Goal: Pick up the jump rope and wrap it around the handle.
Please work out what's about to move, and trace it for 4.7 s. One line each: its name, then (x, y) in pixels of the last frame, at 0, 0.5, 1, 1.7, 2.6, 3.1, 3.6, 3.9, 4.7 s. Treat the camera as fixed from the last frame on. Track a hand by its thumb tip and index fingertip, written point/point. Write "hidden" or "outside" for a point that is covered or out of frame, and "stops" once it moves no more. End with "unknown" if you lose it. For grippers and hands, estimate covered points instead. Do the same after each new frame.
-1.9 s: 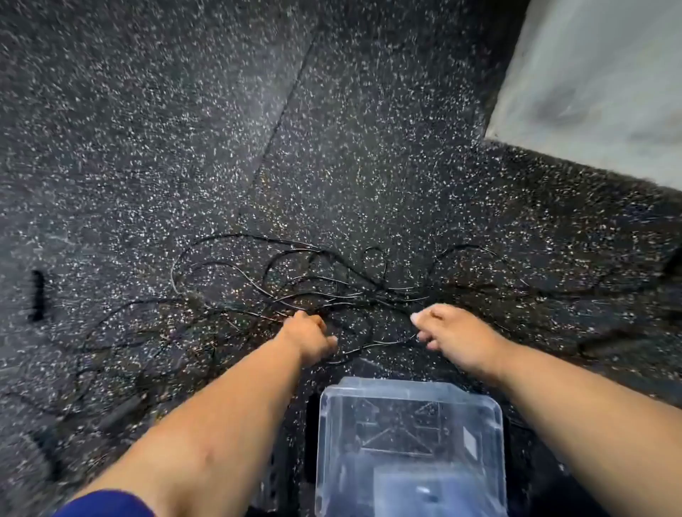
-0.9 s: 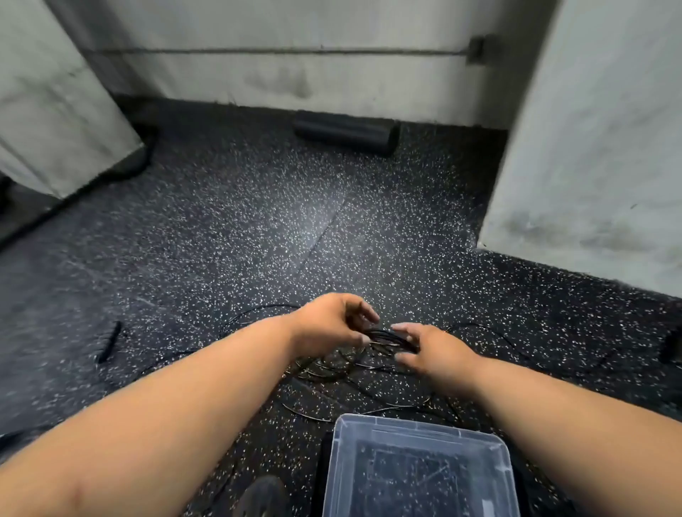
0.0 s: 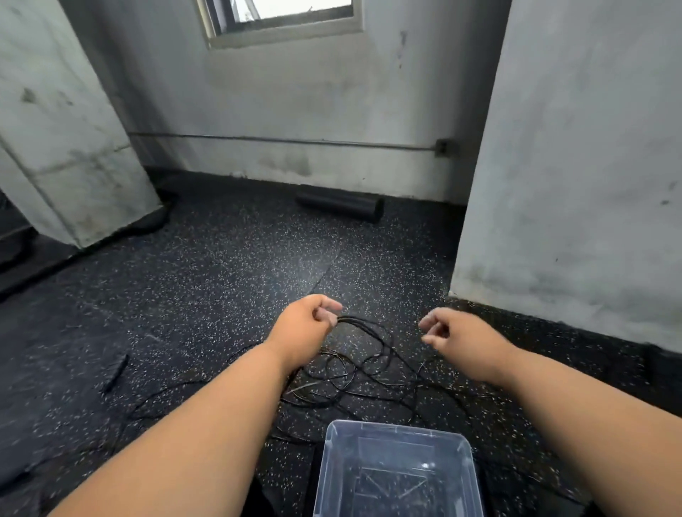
black jump rope with foam handles: (360, 341) (383, 315) (394, 305) (398, 275) (437, 273) (359, 300) (405, 279) (386, 266) (390, 284)
left hand: (329, 317)/(340, 312) (358, 314)/(364, 300) (300, 290)/(313, 282) (404, 312)/(408, 286) (391, 288)/(390, 333) (357, 245)/(362, 270) (412, 309)/(426, 306) (387, 291)/(395, 318) (409, 347)/(411, 311)
right hand: (422, 337)/(421, 334) (404, 306)/(408, 299) (442, 240)/(435, 248) (394, 238)/(391, 254) (513, 202)/(498, 211) (348, 340)/(344, 323) (418, 224)/(412, 251) (430, 218)/(401, 234) (395, 231)/(389, 255)

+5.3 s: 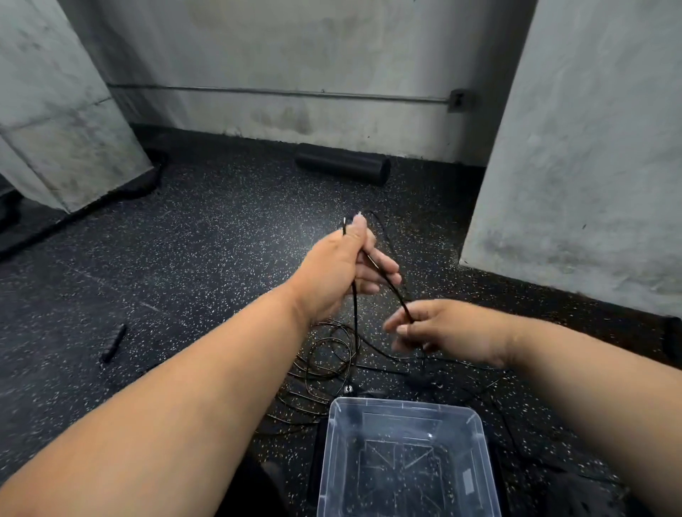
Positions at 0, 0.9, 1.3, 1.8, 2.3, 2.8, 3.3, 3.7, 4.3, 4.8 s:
black jump rope with foam handles: (373, 282) (394, 317) (373, 341) (375, 330) (390, 331) (426, 353) (426, 373) (416, 347) (412, 342) (397, 317)
left hand: (362, 214)/(372, 248) (354, 217)/(373, 243) (415, 293)/(410, 287) (393, 228)/(407, 234) (372, 263)/(388, 251) (390, 283)/(397, 309) (370, 246)/(387, 262) (422, 337)/(422, 338) (424, 345)/(426, 335) (412, 313)/(411, 305)
right hand: (394, 326)/(384, 332) (417, 252)/(411, 268) (406, 239)/(391, 255) (383, 316)/(367, 305) (397, 266)/(386, 287) (443, 227)/(403, 246) (389, 301)/(391, 315) (410, 263)/(405, 279) (434, 234)/(390, 267) (412, 254)/(392, 278)

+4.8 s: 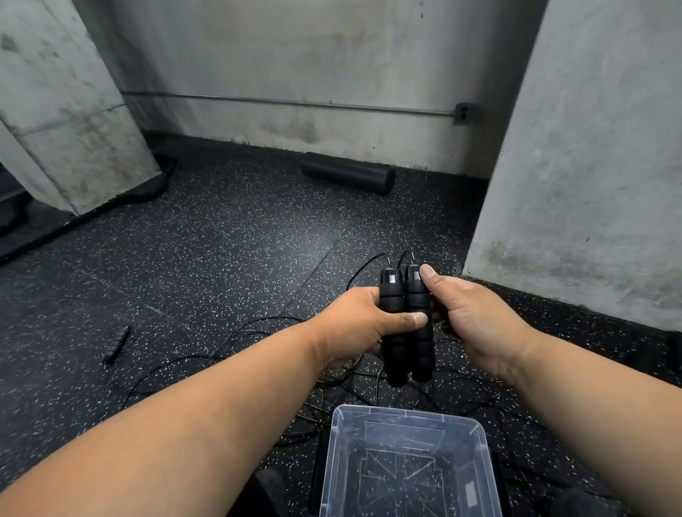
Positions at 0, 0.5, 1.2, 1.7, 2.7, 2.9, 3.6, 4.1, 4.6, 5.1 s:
black jump rope with foam handles: (406, 323) (400, 326) (416, 317) (383, 360) (358, 238) (346, 231) (412, 361) (439, 316) (377, 341) (403, 319)
left hand: (420, 320)/(420, 312) (416, 317)/(417, 312) (404, 344)/(379, 312) (400, 371)/(400, 364) (386, 259)/(380, 261) (371, 261)/(366, 258) (404, 399)/(394, 339) (434, 376)/(409, 316) (366, 371)/(378, 328) (395, 376)/(393, 283)
right hand: (422, 262)/(401, 284) (414, 272)/(399, 297) (415, 332)/(426, 319) (398, 348)/(383, 340) (363, 367)/(350, 356) (375, 328)/(405, 345) (386, 347)/(398, 333) (432, 316)/(424, 324) (383, 358)/(394, 346) (426, 333)/(424, 351)

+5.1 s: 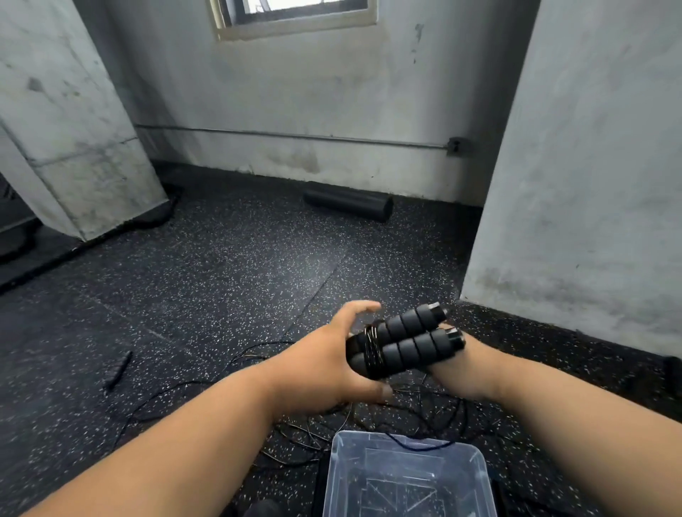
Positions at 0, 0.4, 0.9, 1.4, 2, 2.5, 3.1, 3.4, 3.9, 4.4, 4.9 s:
black jump rope with foam handles: (396, 342) (368, 334) (402, 356) (440, 414) (423, 366) (375, 353) (421, 399) (431, 371) (386, 341) (418, 399) (376, 382)
left hand: (389, 396)/(387, 308) (357, 372)/(358, 322) (398, 403)/(378, 358) (412, 442)/(435, 385) (425, 419)/(417, 325) (377, 391)/(370, 340) (406, 443)/(417, 369) (430, 433)/(423, 346) (398, 383)/(388, 325) (400, 442)/(423, 367) (387, 416)/(386, 370)
right hand: (419, 355)/(417, 373) (389, 384)/(403, 388) (423, 431)/(465, 436) (435, 386)/(460, 378) (411, 355)/(405, 373) (404, 393)/(420, 395) (410, 351)/(425, 355) (425, 334)/(436, 364) (410, 379)/(410, 385) (417, 371)/(434, 370) (393, 421)/(400, 403)

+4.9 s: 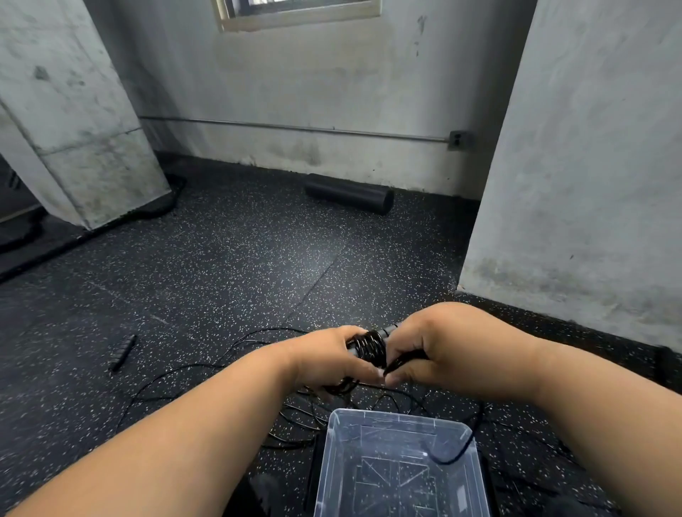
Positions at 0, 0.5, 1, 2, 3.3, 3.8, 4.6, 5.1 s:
black jump rope with foam handles: (369, 350) (410, 377) (399, 365) (371, 309) (405, 353) (371, 321) (380, 319) (375, 323)
left hand: (379, 382)/(379, 343) (393, 415)/(417, 342) (398, 405)/(399, 316) (389, 340)/(370, 289) (422, 400)/(408, 338) (392, 333)/(379, 313) (391, 316)/(398, 319) (392, 311)/(396, 321)
right hand: (383, 379)/(390, 365) (406, 337)/(417, 338) (398, 343)/(402, 356) (404, 344)/(414, 337) (404, 331)/(415, 357) (389, 345)/(392, 362) (424, 303)/(432, 305) (402, 308)/(400, 324)

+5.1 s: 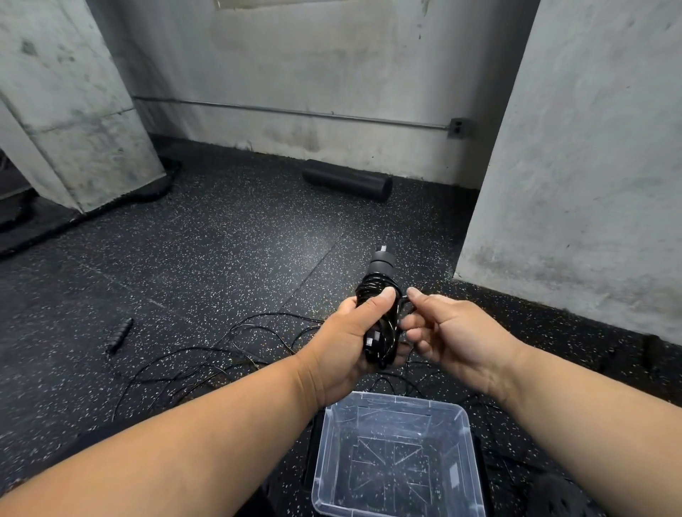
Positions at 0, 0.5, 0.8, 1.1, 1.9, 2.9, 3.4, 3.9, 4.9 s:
black jump rope with foam handles: (378, 304) (354, 280) (348, 277) (339, 275) (358, 285) (339, 269) (374, 290) (383, 316) (369, 317)
left hand: (396, 291)/(398, 302) (377, 280)/(355, 280) (375, 275)/(344, 273) (366, 273)/(332, 270) (378, 276)/(359, 282) (366, 268)/(335, 261) (374, 297)/(391, 298) (398, 302)/(402, 308) (387, 318)/(380, 288)
right hand: (405, 289)/(402, 305) (370, 339)/(392, 331) (378, 322)/(390, 325) (372, 323)/(374, 333) (380, 327)/(401, 317) (408, 282)/(407, 284) (423, 268)/(422, 273) (399, 290)/(399, 300) (388, 308)/(392, 308)

